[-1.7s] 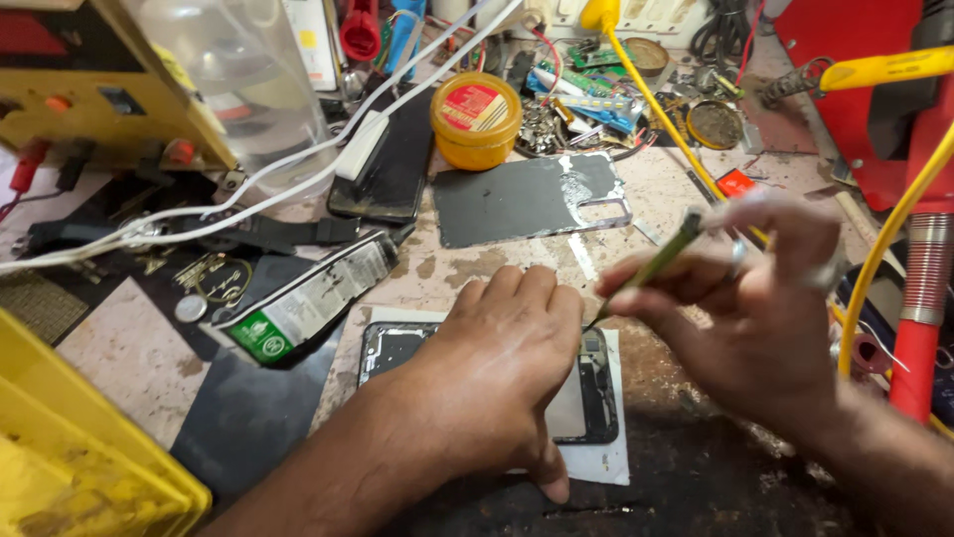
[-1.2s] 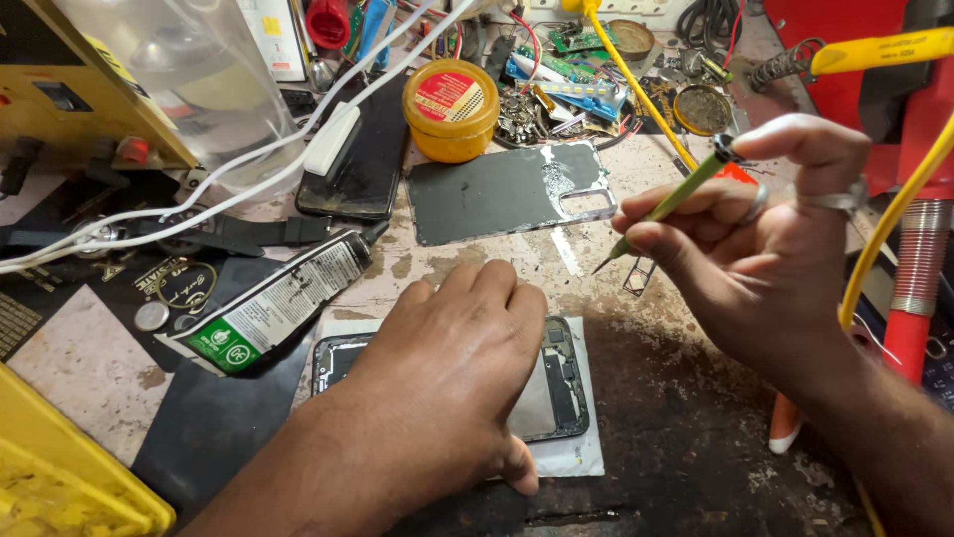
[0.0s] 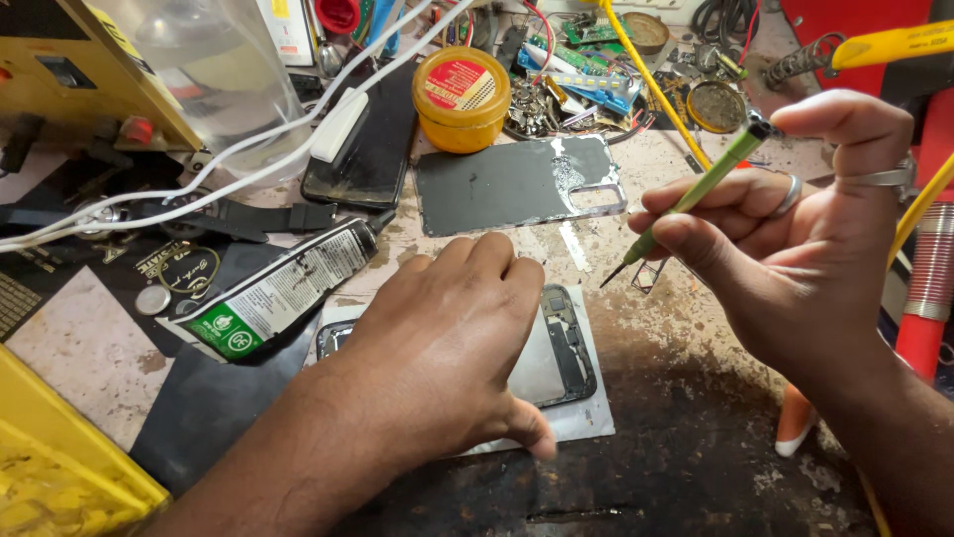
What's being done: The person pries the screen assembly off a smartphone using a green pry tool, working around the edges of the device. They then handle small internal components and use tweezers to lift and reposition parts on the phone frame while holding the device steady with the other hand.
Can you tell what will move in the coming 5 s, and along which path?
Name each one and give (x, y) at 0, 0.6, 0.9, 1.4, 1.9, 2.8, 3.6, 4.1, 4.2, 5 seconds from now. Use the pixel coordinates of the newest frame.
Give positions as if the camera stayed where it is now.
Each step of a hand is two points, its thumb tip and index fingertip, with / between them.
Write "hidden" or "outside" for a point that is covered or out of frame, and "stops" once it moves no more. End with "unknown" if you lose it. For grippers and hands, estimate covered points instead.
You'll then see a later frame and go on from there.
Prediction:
green precision screwdriver: (690, 198) (731, 166) (739, 183) (666, 225) (784, 172) (687, 148) (580, 75) (583, 94) (589, 85) (568, 118)
left hand: (545, 461)/(517, 295) (538, 284)/(530, 263) (484, 260)/(484, 202) (495, 277)/(487, 246) (503, 233)/(487, 231) (515, 211)/(486, 207) (526, 234)/(496, 236) (526, 237)/(494, 236) (520, 236)/(491, 236) (516, 247)/(488, 236)
right hand: (664, 222)/(756, 139) (727, 186)/(715, 141) (706, 198)/(701, 183) (648, 236)/(641, 238) (727, 176)/(716, 176) (639, 171)/(633, 169) (559, 102)/(569, 93) (570, 114)/(565, 100) (570, 107)/(571, 95) (559, 146)/(546, 109)

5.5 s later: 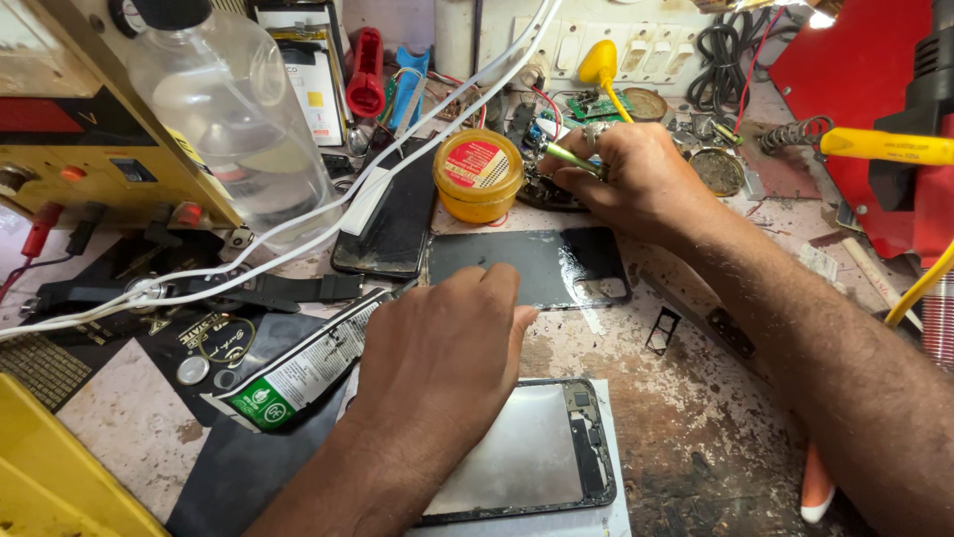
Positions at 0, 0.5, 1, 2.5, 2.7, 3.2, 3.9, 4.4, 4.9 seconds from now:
green precision screwdriver: (575, 161) (576, 169) (571, 160) (529, 182) (495, 215) (569, 190) (635, 155) (585, 165) (596, 146)
magnetic clump of screws and small metal parts: (546, 182) (546, 182) (549, 175) (503, 206) (481, 230) (453, 214) (472, 226) (480, 227) (510, 226)
left hand: (532, 316)/(499, 309) (530, 317)/(498, 308) (533, 319)/(496, 311) (466, 228)/(465, 194) (468, 237)/(479, 215) (448, 218)/(456, 191) (468, 233)/(458, 212) (471, 235)/(462, 211) (495, 238)/(499, 201)
right hand: (554, 177)/(552, 163) (559, 195)/(549, 168) (539, 202)/(553, 174) (496, 238)/(491, 165) (469, 274)/(468, 194) (546, 233)/(542, 220) (619, 192)/(626, 181) (572, 185)/(585, 163) (561, 180)/(549, 174)

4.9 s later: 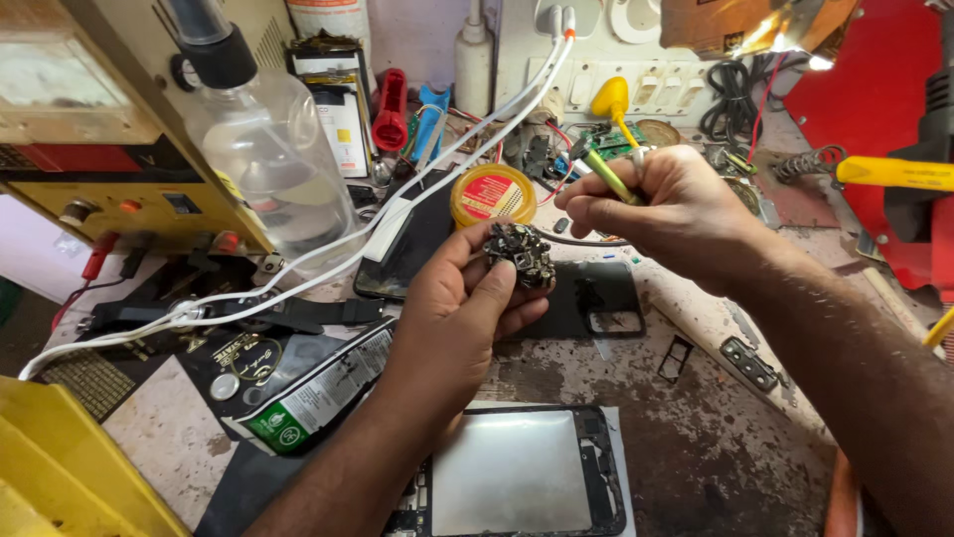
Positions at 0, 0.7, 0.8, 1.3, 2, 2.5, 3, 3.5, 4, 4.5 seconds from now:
green precision screwdriver: (608, 176) (601, 196) (602, 195) (605, 194) (598, 189) (600, 190) (612, 192) (616, 187) (622, 182) (613, 199)
magnetic clump of screws and small metal parts: (519, 255) (523, 252) (522, 251) (526, 248) (535, 254) (534, 254) (535, 254) (538, 242) (548, 240) (532, 236)
left hand: (508, 264)/(513, 228) (518, 274)/(523, 222) (520, 275)/(527, 224) (521, 271)/(515, 213) (528, 272)/(521, 218) (531, 273)/(524, 214) (529, 274)/(529, 229) (536, 276)/(536, 215) (539, 278)/(536, 219) (521, 259)/(523, 206)
right hand: (574, 208)/(562, 202) (566, 256)/(547, 234) (566, 257)/(552, 235) (571, 245)/(557, 224) (567, 225)/(558, 226) (573, 222)/(563, 232) (583, 243)/(570, 233) (582, 233)/(570, 223) (585, 226)/(574, 215) (571, 232)/(560, 208)

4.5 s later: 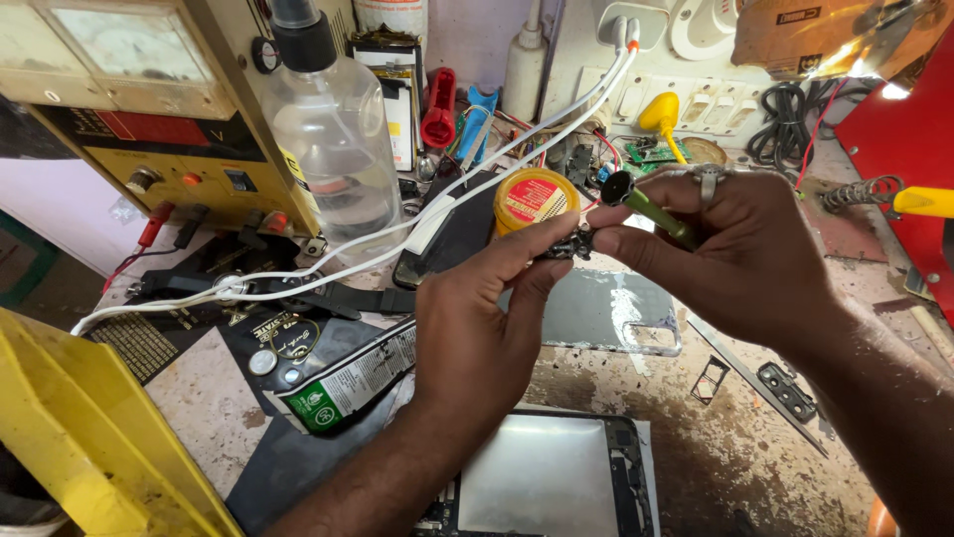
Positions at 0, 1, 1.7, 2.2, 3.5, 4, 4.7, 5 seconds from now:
green precision screwdriver: (656, 213) (641, 216) (650, 193) (643, 202) (649, 197) stops
left hand: (559, 265)/(566, 213) (566, 270)/(564, 214) (558, 255)/(555, 202) (541, 244)/(543, 195) (541, 229)/(544, 235) (534, 225)/(549, 241) (522, 218)/(551, 234) (534, 226)/(562, 240)
right hand: (610, 243)/(600, 218) (610, 251)/(597, 220) (613, 223)/(616, 206) (615, 230)/(604, 203) (606, 248)/(598, 212) (615, 228)/(596, 210) (599, 256)/(596, 203) (607, 239)/(601, 208)

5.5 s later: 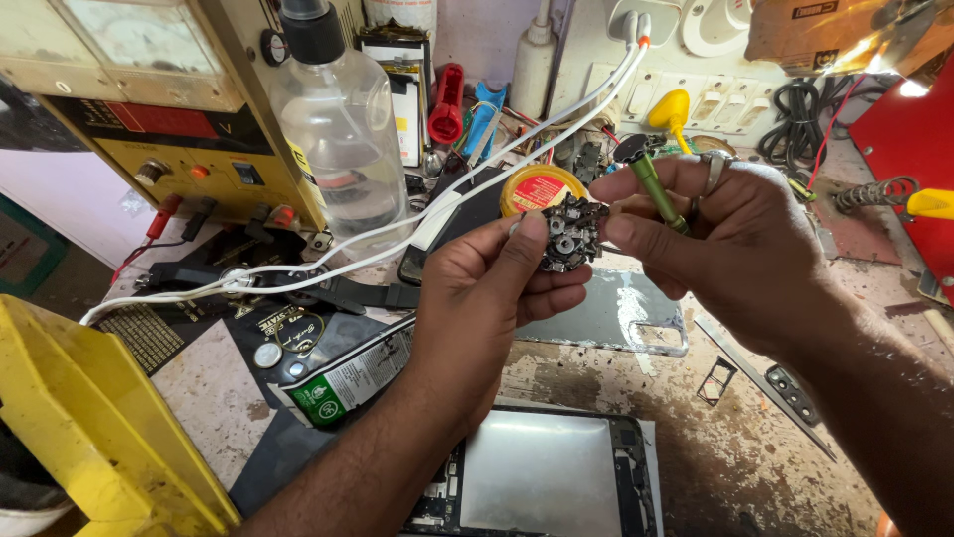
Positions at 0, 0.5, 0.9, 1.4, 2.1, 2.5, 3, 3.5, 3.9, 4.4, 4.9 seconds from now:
green precision screwdriver: (657, 192) (662, 201) (660, 194) (643, 198) (648, 200) (710, 128) (728, 111) (750, 100) (655, 443) (673, 429) (680, 431)
magnetic clump of screws and small metal parts: (571, 233) (561, 221) (568, 219) (560, 224) (559, 216) (544, 225) (581, 239) (618, 253) stops
left hand: (532, 222)/(565, 232) (537, 224)/(557, 211) (550, 238)/(558, 209) (541, 228)/(559, 217) (545, 235)/(548, 200) (524, 220)/(522, 210) (622, 215)/(634, 216) (585, 458)/(584, 365) (580, 508)/(584, 328) (587, 505)/(590, 300) (593, 509)/(595, 292)
right hand: (620, 232)/(609, 198) (603, 240)/(606, 218) (604, 233)/(608, 223) (612, 231)/(601, 222) (595, 237)/(601, 224) (674, 150)/(667, 168) (696, 129)/(696, 132) (688, 140)/(690, 141) (636, 480)/(618, 463) (649, 472)/(639, 452) (657, 472)/(641, 445)

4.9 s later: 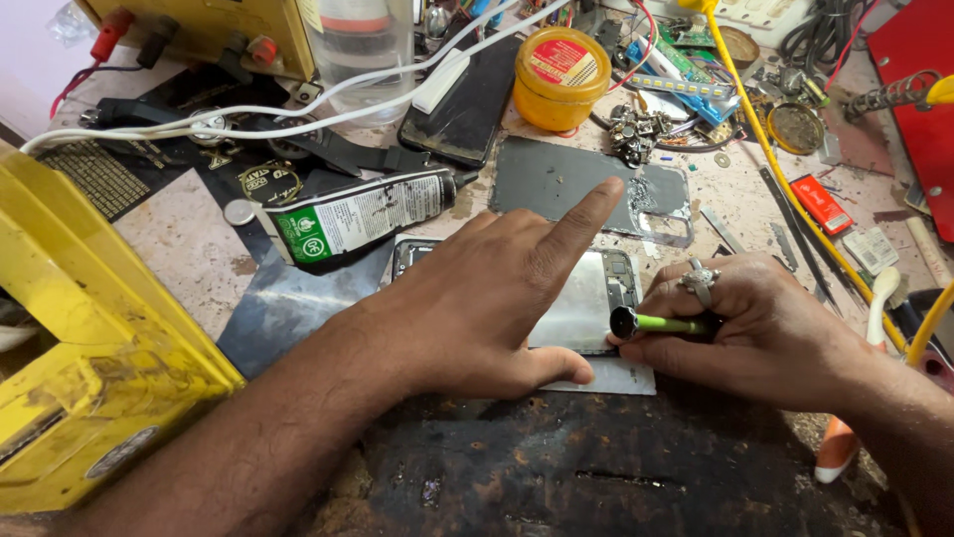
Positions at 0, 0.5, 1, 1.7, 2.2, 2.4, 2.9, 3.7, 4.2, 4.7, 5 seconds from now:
green precision screwdriver: (665, 324) (673, 314) (756, 184) (818, 173) (879, 242) (858, 237) (861, 231) (689, 262) (671, 289) (701, 305) (694, 316)
left hand: (582, 385)/(609, 172) (585, 386)/(612, 173) (622, 335)/(616, 316) (630, 264)/(621, 265) (636, 291)/(650, 266) (634, 294)/(652, 262) (638, 292)/(657, 257) (600, 342)/(658, 227) (586, 335)/(657, 211) (592, 369)/(611, 222) (592, 372)/(594, 249)
right hand: (639, 359)/(625, 337) (660, 344)/(644, 320) (766, 190)/(732, 170) (806, 184)/outside (864, 268)/(839, 239) (831, 263)/(824, 224) (831, 252)/(823, 216) (674, 295)/(761, 204) (660, 320)/(741, 236) (698, 341)/(767, 284) (648, 354)/(735, 295)

